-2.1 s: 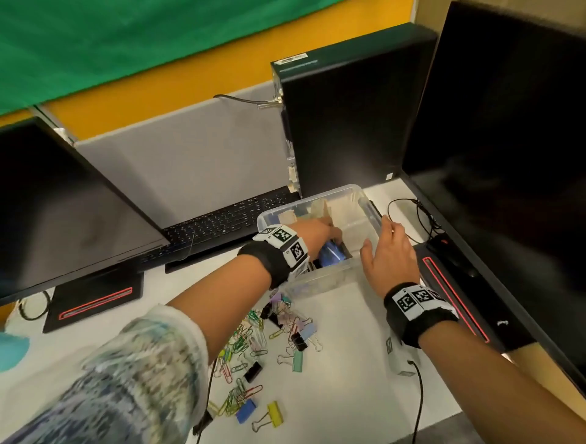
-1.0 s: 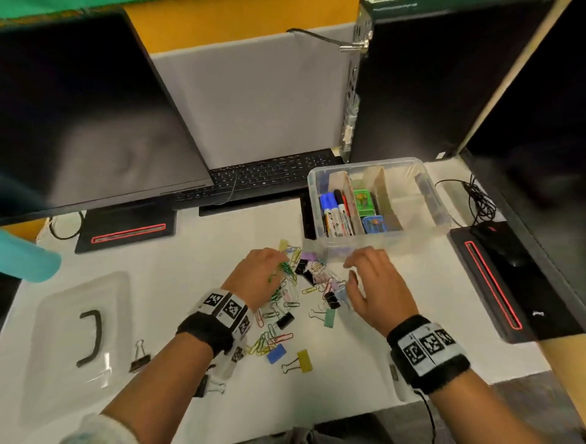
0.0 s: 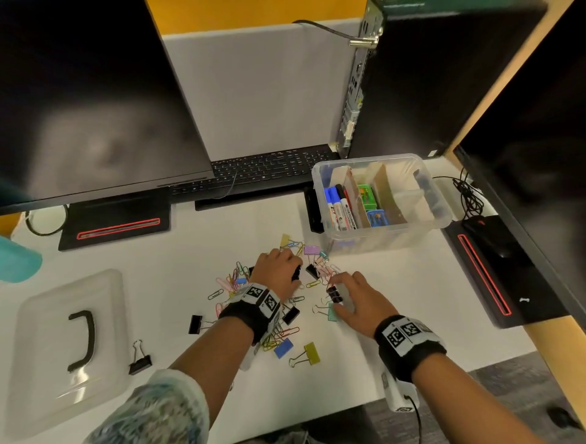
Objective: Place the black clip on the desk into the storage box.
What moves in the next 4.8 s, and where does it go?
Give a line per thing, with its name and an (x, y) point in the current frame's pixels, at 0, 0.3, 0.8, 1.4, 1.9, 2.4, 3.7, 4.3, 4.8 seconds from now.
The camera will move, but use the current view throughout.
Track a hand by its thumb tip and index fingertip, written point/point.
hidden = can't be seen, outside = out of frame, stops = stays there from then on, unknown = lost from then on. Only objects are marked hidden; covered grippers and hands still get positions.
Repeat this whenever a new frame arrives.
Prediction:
black binder clip: (296, 273) (280, 267) (256, 268) stops
black binder clip: (312, 271) (312, 271) (312, 271) (308, 270) (282, 275) (286, 278) (389, 184) hidden hidden
black binder clip: (334, 294) (343, 303) (349, 284) (358, 260) (348, 262) hidden hidden hidden hidden
mint green binder clip: (331, 312) (331, 312) (331, 312) (331, 312) (331, 312) (331, 312) (358, 303) (451, 267) hidden
pale blue binder clip: (344, 295) (349, 296) (357, 299) (367, 302) hidden hidden hidden hidden hidden
left hand: (302, 278)/(301, 258) (290, 275)/(284, 260) (303, 264)/(305, 268) (317, 274)/(301, 259) (291, 278)/(281, 271) (297, 279)/(285, 279) (397, 192)/(385, 180) (419, 199)/(419, 179) (289, 269)/(281, 247)
right hand: (335, 304)/(333, 283) (343, 283)/(337, 287) (342, 296)/(340, 300) (359, 275)/(349, 291) (334, 263)/(350, 256) (364, 280)/(357, 284) (352, 310)/(354, 287) (437, 268)/(452, 261) (408, 190)/(415, 181)

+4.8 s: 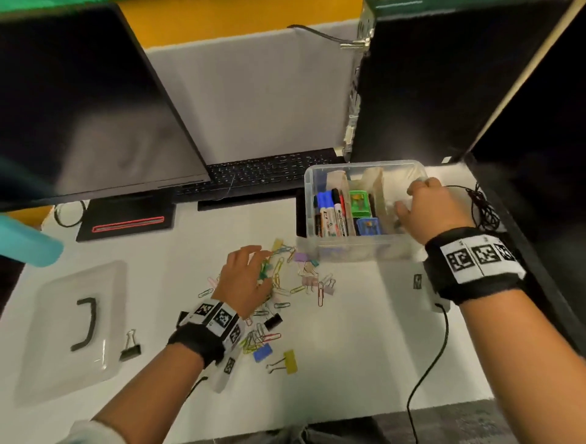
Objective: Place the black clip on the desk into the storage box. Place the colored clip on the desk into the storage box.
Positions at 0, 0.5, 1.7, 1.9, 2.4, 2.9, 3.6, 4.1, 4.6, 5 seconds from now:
purple binder clip: (300, 257) hidden hidden hidden hidden hidden (338, 255) hidden hidden hidden
small lilac binder clip: (329, 289) hidden (331, 296) (337, 296) (418, 216) hidden hidden hidden hidden hidden
left hand: (272, 275)/(269, 252) (280, 287)/(310, 256) (312, 265)/(299, 263) (317, 267)/(302, 249) (305, 270)/(308, 264) (283, 252)/(284, 262) (351, 260)/(343, 252) (410, 221)/(410, 204) (232, 247)/(240, 235) (247, 276)/(245, 262)
right hand: (400, 201)/(411, 191) (309, 304)/(304, 293) (336, 296)/(336, 288) (338, 299)/(344, 298) (418, 213)/(427, 203) (416, 213)/(424, 200) (425, 229)/(441, 203) (426, 231)/(436, 204) (316, 279)/(310, 255) (275, 257)/(252, 236)

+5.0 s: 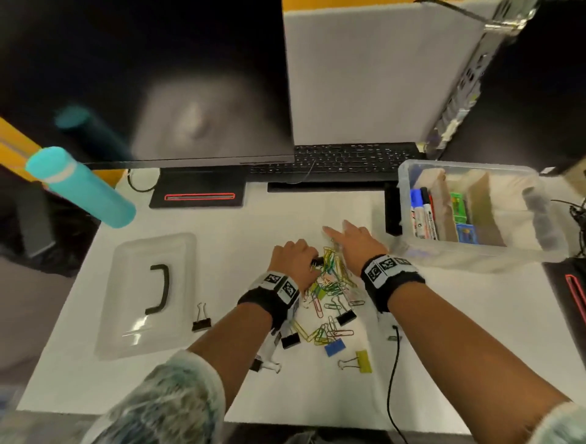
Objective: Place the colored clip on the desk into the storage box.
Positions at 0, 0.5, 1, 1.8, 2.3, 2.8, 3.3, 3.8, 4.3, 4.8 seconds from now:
black binder clip: (317, 262) (309, 261) (312, 267) (295, 269) (274, 265) hidden hidden hidden hidden hidden
black binder clip: (346, 318) (346, 318) (346, 318) (346, 318) (346, 318) (346, 318) (346, 318) (363, 302) (530, 226) hidden
pale yellow binder clip: (353, 242) (364, 249) (375, 256) hidden hidden (377, 291) hidden hidden hidden hidden
lime green binder clip: (320, 293) (320, 293) (320, 293) (320, 293) (320, 293) (320, 293) (318, 293) (309, 263) (359, 260) (506, 238)
left hand: (321, 266)/(316, 251) (309, 263)/(311, 249) (303, 274)/(309, 258) (308, 279)/(305, 256) (290, 263)/(285, 263) (296, 272)/(306, 274) (325, 294)/(311, 282) (315, 264)/(314, 254) (368, 267)/(368, 249) (521, 255)/(527, 226)
right hand: (349, 250)/(326, 225) (358, 263)/(349, 257) (376, 259)/(368, 255) (346, 270)/(340, 261) (342, 270)/(348, 269) (375, 279)/(368, 268) (366, 301)/(358, 305) (354, 309)/(365, 292) (523, 234)/(541, 217) (555, 252)/(564, 231)

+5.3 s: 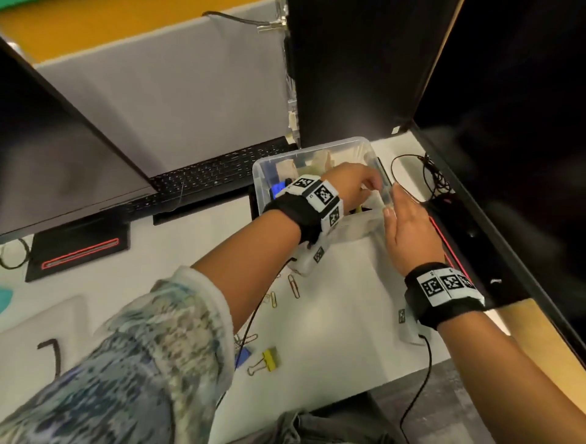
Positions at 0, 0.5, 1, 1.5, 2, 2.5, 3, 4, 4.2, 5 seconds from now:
black binder clip: (154, 342) (154, 342) (154, 342) (154, 342) (154, 342) (154, 342) (169, 320) (308, 232) (363, 200) hidden
black binder clip: (198, 367) (198, 367) (198, 367) (198, 367) (198, 367) (198, 366) (220, 325) hidden hidden hidden
yellow binder clip: (269, 361) (269, 361) (283, 326) (251, 330) (216, 335) hidden hidden (354, 209) hidden hidden
blue binder clip: (242, 356) (242, 356) (242, 356) (240, 341) (208, 322) hidden hidden hidden hidden hidden
left hand: (367, 186)/(377, 184) (219, 273)/(227, 269) (233, 293)/(225, 285) (173, 297)/(172, 293) (127, 327)/(146, 323) (155, 354)/(151, 329) (169, 333)/(166, 313) (313, 239)/(304, 223) (361, 193)/(353, 180) (260, 255)/(266, 240)
right hand: (387, 209)/(392, 186) (272, 352)/(266, 322) (271, 333)/(268, 325) (233, 353)/(242, 333) (204, 318)/(205, 307) (191, 366)/(183, 351) (206, 341)/(214, 326) (375, 200)/(381, 174) (378, 200)/(382, 175) (349, 215)/(349, 185)

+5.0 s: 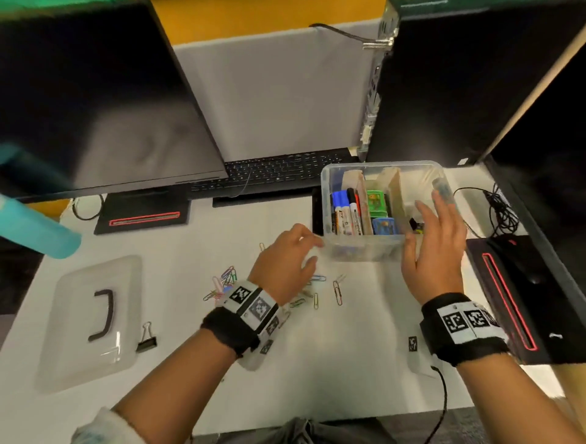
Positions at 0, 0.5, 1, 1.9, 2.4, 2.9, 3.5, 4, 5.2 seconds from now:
black binder clip: (205, 373) (205, 373) (213, 348) hidden hidden hidden (339, 268) hidden hidden
left hand: (320, 255)/(327, 241) (153, 327)/(158, 314) (155, 338)/(161, 324) (194, 317)/(212, 297) (216, 289)/(225, 276) (211, 292)/(218, 281) (221, 289)/(223, 285) (272, 275)/(274, 276) (381, 216)/(392, 206)
right hand: (414, 234)/(420, 205) (231, 329)/(230, 325) (204, 366)/(204, 349) (246, 328)/(234, 315) (237, 319)/(241, 307) (251, 319)/(252, 304) (321, 268)/(326, 260) (417, 210)/(426, 206) (440, 230)/(454, 206)

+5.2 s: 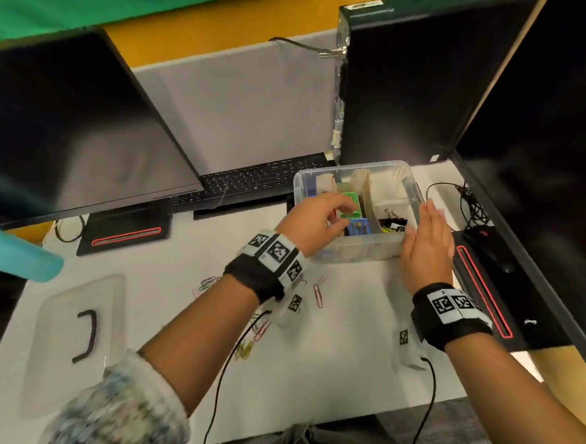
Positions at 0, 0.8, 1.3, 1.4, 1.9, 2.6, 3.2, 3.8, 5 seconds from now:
bunch of colored paper clips: (269, 294) (269, 294) (253, 296) (248, 291) (247, 296) (245, 306) (259, 295) (362, 170) hidden
bunch of colored paper clips: (219, 314) (219, 314) (220, 313) (221, 310) (224, 314) (228, 310) (227, 307) (243, 297) (292, 254)
left hand: (348, 217)/(359, 206) (170, 342)/(164, 319) (189, 316)/(197, 285) (193, 305)/(205, 278) (210, 314)/(222, 286) (218, 314)/(226, 294) (211, 301)/(219, 297) (233, 291)/(239, 281) (282, 257)/(291, 250)
right hand: (410, 227)/(422, 203) (263, 308)/(281, 277) (228, 351)/(273, 286) (228, 326)/(262, 276) (245, 295)/(237, 276) (244, 316)/(247, 297) (262, 298)/(259, 291) (369, 178)/(373, 174) (401, 218)/(414, 193)

